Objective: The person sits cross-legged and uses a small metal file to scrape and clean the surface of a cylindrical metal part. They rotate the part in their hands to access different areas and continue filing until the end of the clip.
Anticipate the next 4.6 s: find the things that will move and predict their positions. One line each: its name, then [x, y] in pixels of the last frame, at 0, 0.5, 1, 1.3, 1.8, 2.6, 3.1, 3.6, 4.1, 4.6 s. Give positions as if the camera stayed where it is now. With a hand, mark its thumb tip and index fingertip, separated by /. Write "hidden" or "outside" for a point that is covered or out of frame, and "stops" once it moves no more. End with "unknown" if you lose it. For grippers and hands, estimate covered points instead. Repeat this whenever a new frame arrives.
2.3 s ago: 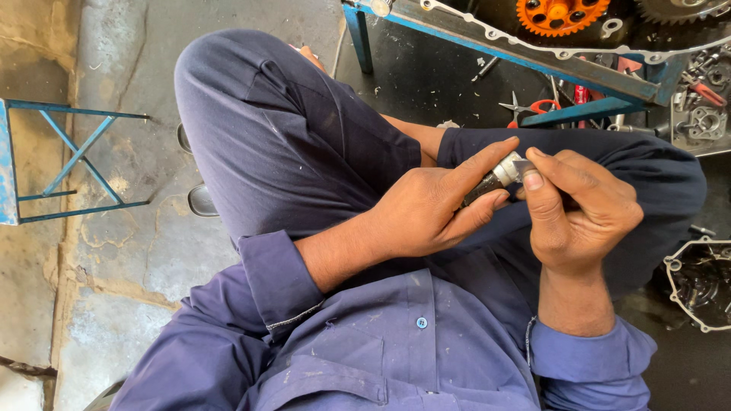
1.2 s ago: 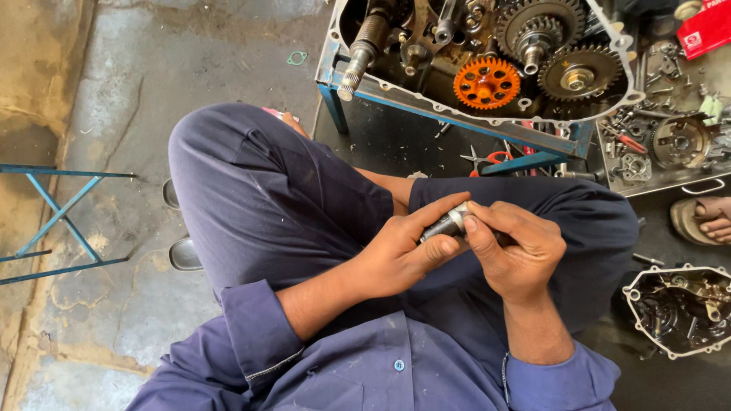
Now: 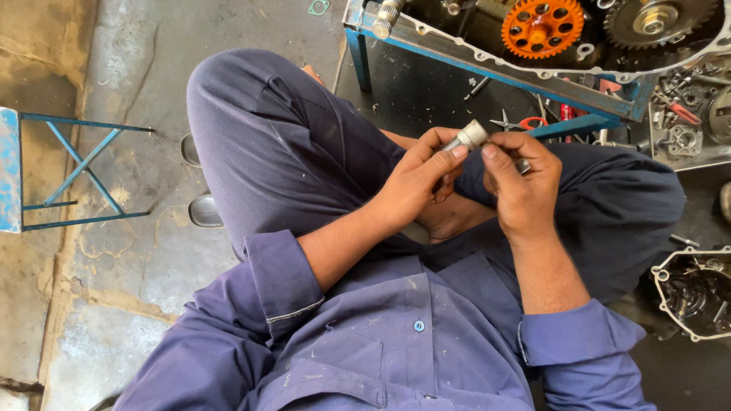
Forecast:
black and silver metal tube: [461, 145] [444, 123] [441, 135] [434, 141] [406, 140] [410, 137] [435, 150] [447, 161] stops
small flat metal file: [519, 164] [504, 157] [491, 150] [482, 147] hidden hidden hidden [481, 152] stops
left hand: [459, 149]/[466, 143] [431, 120]/[460, 129] [441, 140]/[439, 135] [438, 141]/[435, 133] [399, 132]/[414, 145] [404, 131]/[422, 136] [419, 140]/[430, 175] [429, 142]/[439, 188] [429, 144]/[439, 194] [430, 146]/[441, 195]
right hand: [488, 149]/[487, 145] [507, 123]/[523, 104] [470, 142]/[460, 137] [458, 142]/[450, 136] [473, 101]/[444, 116] [469, 116]/[452, 123] [480, 147]/[475, 135] [483, 157]/[491, 147] [482, 156]/[485, 153] [481, 159]/[484, 154]

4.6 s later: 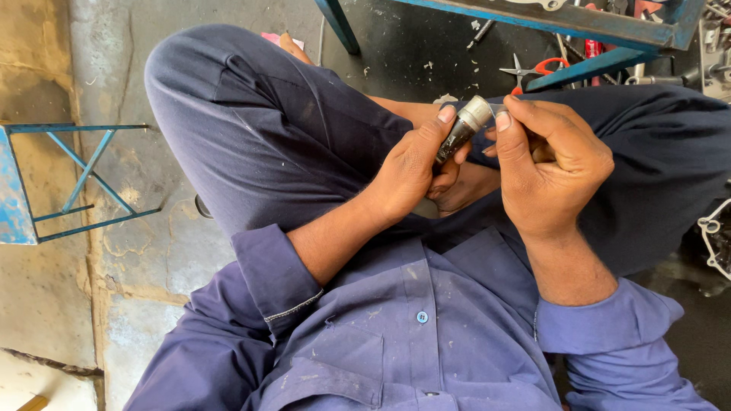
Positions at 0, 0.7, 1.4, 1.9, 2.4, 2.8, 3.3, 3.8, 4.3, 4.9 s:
black and silver metal tube: [464, 127] [462, 130] [463, 131] [466, 130] [465, 131] [462, 132] [465, 136] [467, 136] [470, 135] [479, 136]
small flat metal file: [499, 110] [499, 114] [498, 119] [495, 119] [497, 122] [487, 131] [488, 133] [485, 137] [489, 138] [507, 127]
left hand: [440, 108]/[459, 164] [440, 114]/[458, 167] [440, 116]/[455, 170] [447, 128]/[458, 173] [443, 118]/[460, 170] [442, 117]/[457, 168] [444, 125]/[456, 176] [450, 128]/[456, 177] [457, 132]/[460, 172] [463, 138]/[463, 169]
right hand: [503, 116]/[507, 109] [502, 119]/[505, 113] [504, 121]/[509, 112] [501, 124]/[504, 116] [502, 123]/[507, 114] [491, 130]/[497, 124] [493, 131]/[503, 127] [492, 135]/[502, 130] [499, 137]/[508, 135] [507, 138]/[514, 137]

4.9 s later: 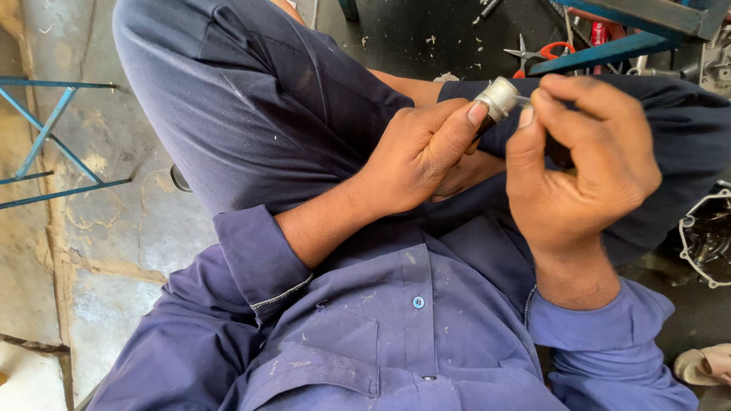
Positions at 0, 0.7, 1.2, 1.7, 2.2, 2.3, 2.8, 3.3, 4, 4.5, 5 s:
black and silver metal tube: [490, 108] [492, 110] [493, 114] [495, 115] [498, 112] [506, 109] [504, 109] [505, 110] [498, 111] [501, 110] [504, 109]
small flat metal file: [524, 99] [526, 108] [534, 108] [536, 111] [529, 113] [548, 104] [538, 101] [545, 99] [530, 112] [537, 105] [554, 97]
left hand: [474, 110]/[469, 145] [487, 121]/[468, 144] [497, 136]/[482, 129] [504, 144]/[491, 117] [507, 146]/[496, 102] [504, 149]/[497, 102] [498, 148]/[489, 95] [499, 148]/[488, 91] [503, 148]/[492, 102] [501, 143]/[494, 100] [506, 139]/[497, 104]
right hand: [522, 112]/[532, 110] [526, 115]/[535, 114] [534, 121]/[542, 116] [538, 121]/[545, 116] [532, 114]/[547, 115] [543, 110]/[557, 109] [537, 107]/[549, 104] [545, 105]/[559, 99] [542, 118]/[551, 110] [545, 106]/[560, 100] [556, 112]/[561, 105]

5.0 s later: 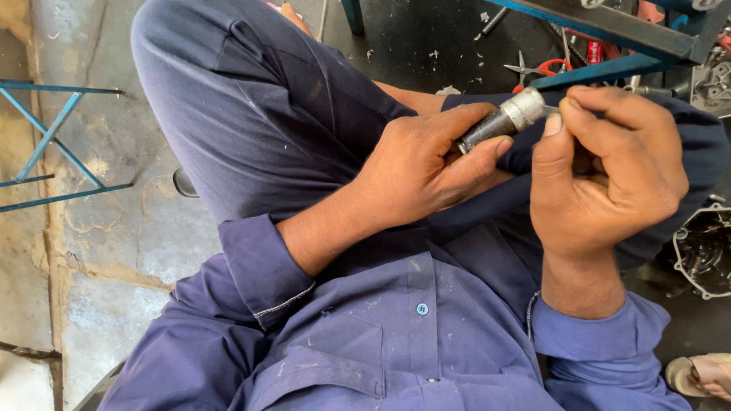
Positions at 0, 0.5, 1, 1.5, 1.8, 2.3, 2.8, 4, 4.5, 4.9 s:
small flat metal file: [551, 108] [528, 119] [562, 108] [538, 121] [545, 118] [553, 113] [537, 124] [537, 120] [534, 118] [549, 109]
left hand: [505, 148]/[496, 115] [497, 142]/[500, 123] [502, 143]/[500, 132] [505, 143]/[503, 132] [498, 139]/[507, 151] [502, 150]/[503, 125] [504, 160]/[500, 96] [498, 146]/[514, 101] [502, 142]/[501, 90] [504, 144]/[505, 84]
right hand: [552, 123]/[557, 116] [542, 119]/[551, 117] [574, 106]/[581, 104] [546, 123]/[561, 118] [538, 124]/[555, 121] [552, 117]/[568, 111] [550, 119]/[563, 118] [543, 122]/[557, 116] [543, 117]/[557, 115] [545, 116]/[560, 114]

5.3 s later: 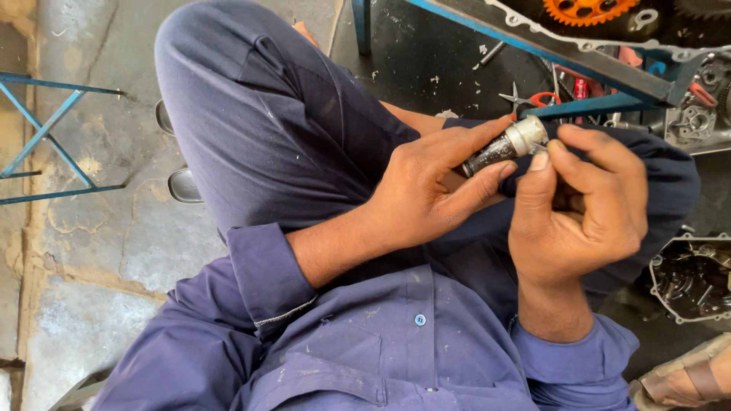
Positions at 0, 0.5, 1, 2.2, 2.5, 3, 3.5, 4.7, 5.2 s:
left hand: [508, 175]/[507, 117] [507, 175]/[510, 113] [504, 178]/[509, 116] [504, 175]/[502, 122] [506, 169]/[506, 120] [508, 171]/[503, 125] [507, 173]/[501, 120] [507, 184]/[507, 121] [505, 191]/[519, 120]

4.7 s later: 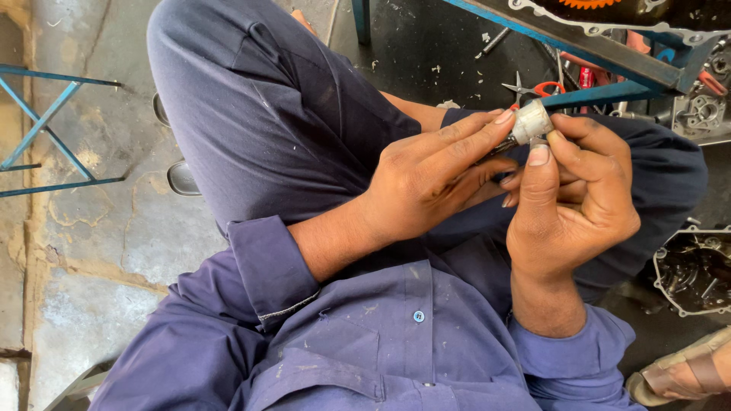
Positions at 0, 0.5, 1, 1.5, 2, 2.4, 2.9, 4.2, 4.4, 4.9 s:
black and silver metal tube: [516, 131] [515, 142] [505, 139] [508, 145] [503, 153] [504, 164] [500, 146] [501, 150] [506, 159] [427, 65]
small flat metal file: [538, 140] [535, 151] [532, 162] [519, 170] [514, 176] [514, 174] [514, 171] [515, 172] [518, 156] [524, 126]
left hand: [507, 176]/[507, 110] [504, 183]/[520, 110] [507, 176]/[505, 129] [508, 177]/[505, 137] [500, 172]/[502, 136] [495, 178]/[507, 143] [500, 176]/[500, 143] [497, 172]/[505, 132] [497, 175]/[513, 139] [428, 78]/[437, 40]
right hand: [542, 144]/[550, 143] [541, 144]/[558, 139] [533, 165]/[551, 129] [517, 169]/[526, 150] [508, 174]/[516, 157] [511, 170]/[516, 153] [511, 171]/[522, 150] [510, 169]/[520, 156] [516, 164]/[524, 149] [489, 138]/[492, 111]

